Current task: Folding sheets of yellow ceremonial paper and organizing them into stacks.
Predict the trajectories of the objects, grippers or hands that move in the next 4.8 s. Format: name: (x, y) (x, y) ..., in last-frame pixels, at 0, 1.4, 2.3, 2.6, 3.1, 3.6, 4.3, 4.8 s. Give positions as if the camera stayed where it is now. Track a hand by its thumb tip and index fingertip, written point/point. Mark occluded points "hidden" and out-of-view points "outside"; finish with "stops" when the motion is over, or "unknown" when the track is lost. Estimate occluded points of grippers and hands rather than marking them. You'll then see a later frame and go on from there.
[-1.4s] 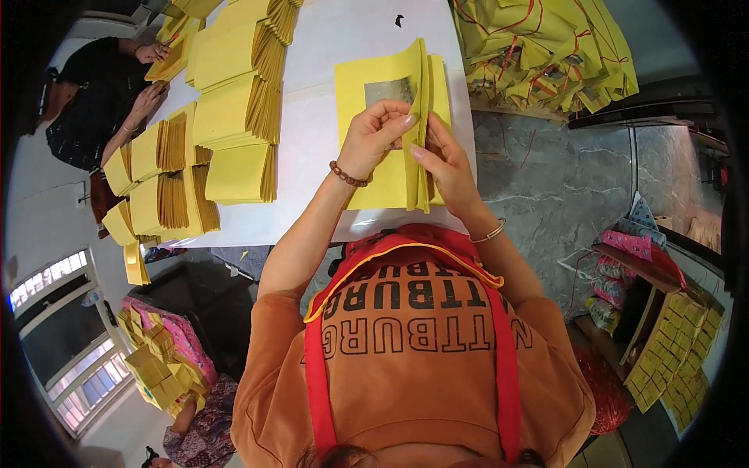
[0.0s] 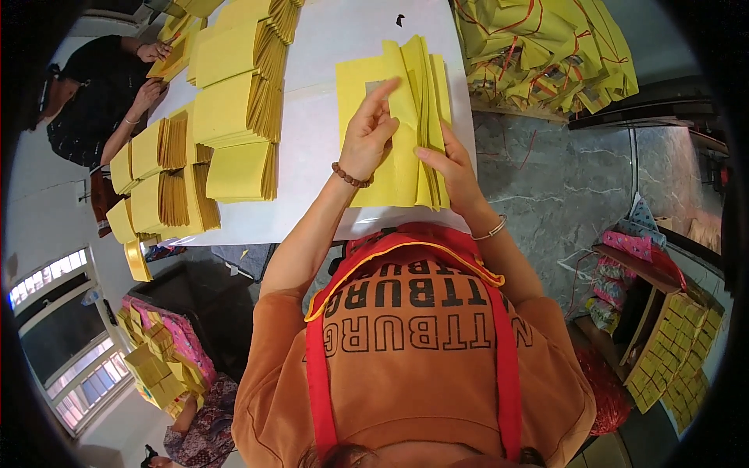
left hand: (400, 117)/(401, 92) (415, 123)/(410, 99) (412, 120)/(408, 95) (409, 119)/(406, 96) (399, 114)/(399, 99) (416, 123)/(411, 100) (400, 110)/(394, 82) (408, 120)/(401, 98)

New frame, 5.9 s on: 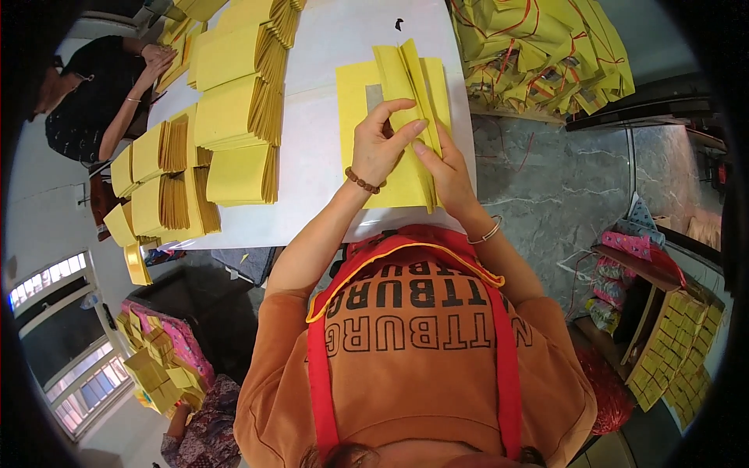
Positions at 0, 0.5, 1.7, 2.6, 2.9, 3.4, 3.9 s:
left hand: (419, 126)/(412, 107) (400, 119)/(396, 109) (407, 123)/(403, 113) (420, 120)/(412, 111) (419, 121)/(412, 111) (400, 115)/(397, 115) (399, 113)/(395, 112)
right hand: (419, 143)/(417, 115) (419, 145)/(417, 116) (427, 139)/(419, 116) (411, 149)/(421, 113) (409, 152)/(418, 117) (428, 138)/(428, 110) (421, 148)/(432, 106)

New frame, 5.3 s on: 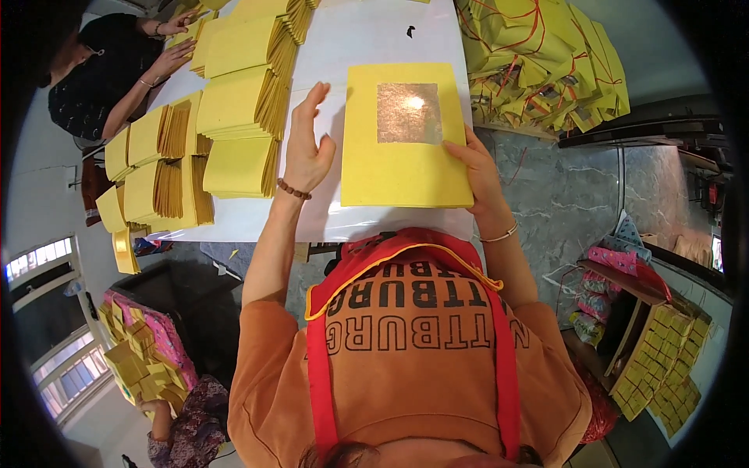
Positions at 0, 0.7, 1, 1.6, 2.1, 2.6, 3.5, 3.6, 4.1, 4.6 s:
batch of yellow foil-patch paper sheets: (406, 137) (410, 166) (406, 155) (399, 148) (398, 148) (399, 150) (401, 146) (400, 146) (403, 150) (395, 142)
left hand: (339, 126)/(321, 84) (376, 179)/(384, 159) (373, 195)/(381, 175) (369, 143)/(351, 123) (368, 142)/(330, 107) (373, 130)/(351, 95) (405, 149)/(408, 117) (399, 144)/(396, 114) (404, 166)/(410, 131) (391, 147)/(401, 120)
right hand: (447, 142)/(440, 117) (452, 189)/(442, 170) (448, 190)/(440, 176) (445, 145)/(446, 127) (444, 136)/(445, 119) (445, 138)/(446, 123) (399, 155)/(402, 115) (400, 154)/(405, 115) (412, 145)/(414, 109) (476, 104)/(464, 84)

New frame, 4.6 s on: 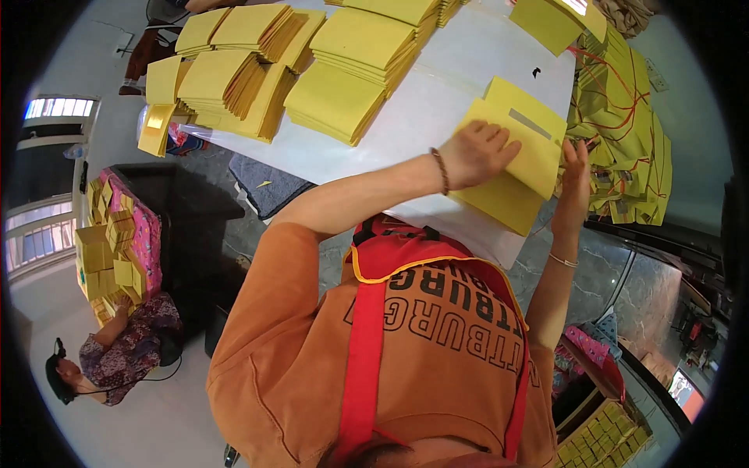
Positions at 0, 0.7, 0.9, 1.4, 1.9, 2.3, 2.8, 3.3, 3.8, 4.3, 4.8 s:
batch of yellow foil-patch paper sheets: (509, 158) (346, 105) (346, 105) (337, 100) stops
batch of yellow foil-patch paper sheets: (527, 116) (527, 116) (527, 116) (527, 116) (527, 116) (510, 151) stops
left hand: (497, 159)/(517, 142) (319, 112)/(343, 97) (332, 134)/(342, 103) (331, 116)/(340, 95) (530, 162)/(538, 155) (545, 164)/(533, 159) (531, 151)/(528, 153) (529, 148)/(528, 149) (528, 143)/(531, 133) (536, 149)/(535, 143) (533, 148)/(535, 138)
right hand: (580, 164)/(571, 143) (558, 186)/(562, 173) (554, 193)/(561, 182) (528, 197)/(549, 188) (527, 195)/(545, 183) (513, 194)/(543, 175) (536, 189)/(551, 168) (557, 181)/(564, 163) (541, 169)/(539, 158) (537, 175)/(532, 156) (520, 177)/(529, 152)

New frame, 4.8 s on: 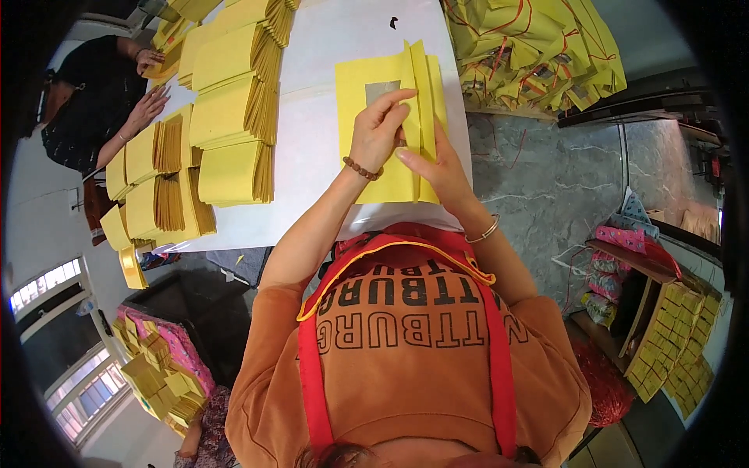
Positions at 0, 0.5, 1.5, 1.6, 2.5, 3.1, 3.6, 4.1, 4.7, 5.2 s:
left hand: (410, 108)/(410, 95) (416, 115)/(406, 93) (415, 117)/(403, 81) (415, 116)/(403, 82) (422, 122)/(413, 100) (420, 121)/(413, 99) (420, 118)/(413, 100) (423, 121)/(415, 99) (407, 113)/(407, 90) (420, 119)/(409, 103)
right hand: (404, 150)/(411, 113) (394, 160)/(417, 107) (392, 163)/(419, 107) (392, 163)/(420, 107) (394, 161)/(422, 110) (394, 161)/(423, 109) (389, 167)/(417, 110) (395, 164)/(424, 111) (400, 154)/(421, 109) (389, 166)/(422, 111)

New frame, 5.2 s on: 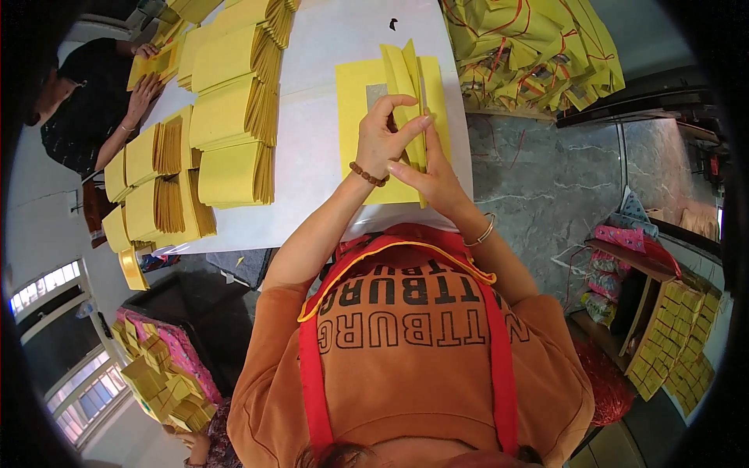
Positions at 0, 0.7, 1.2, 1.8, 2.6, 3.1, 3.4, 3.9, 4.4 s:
left hand: (422, 119)/(410, 104) (422, 122)/(414, 108) (422, 118)/(415, 103) (413, 118)/(410, 113) (422, 118)/(415, 105) (407, 115)/(405, 114) (404, 112)/(406, 105) (409, 111)/(406, 108) (391, 98)/(386, 78)
right hand: (391, 166)/(423, 112) (394, 165)/(424, 112) (391, 167)/(425, 110) (398, 158)/(425, 109) (406, 152)/(423, 116) (416, 143)/(421, 112) (437, 136)/(424, 115) (409, 146)/(424, 112) (422, 130)/(421, 104)

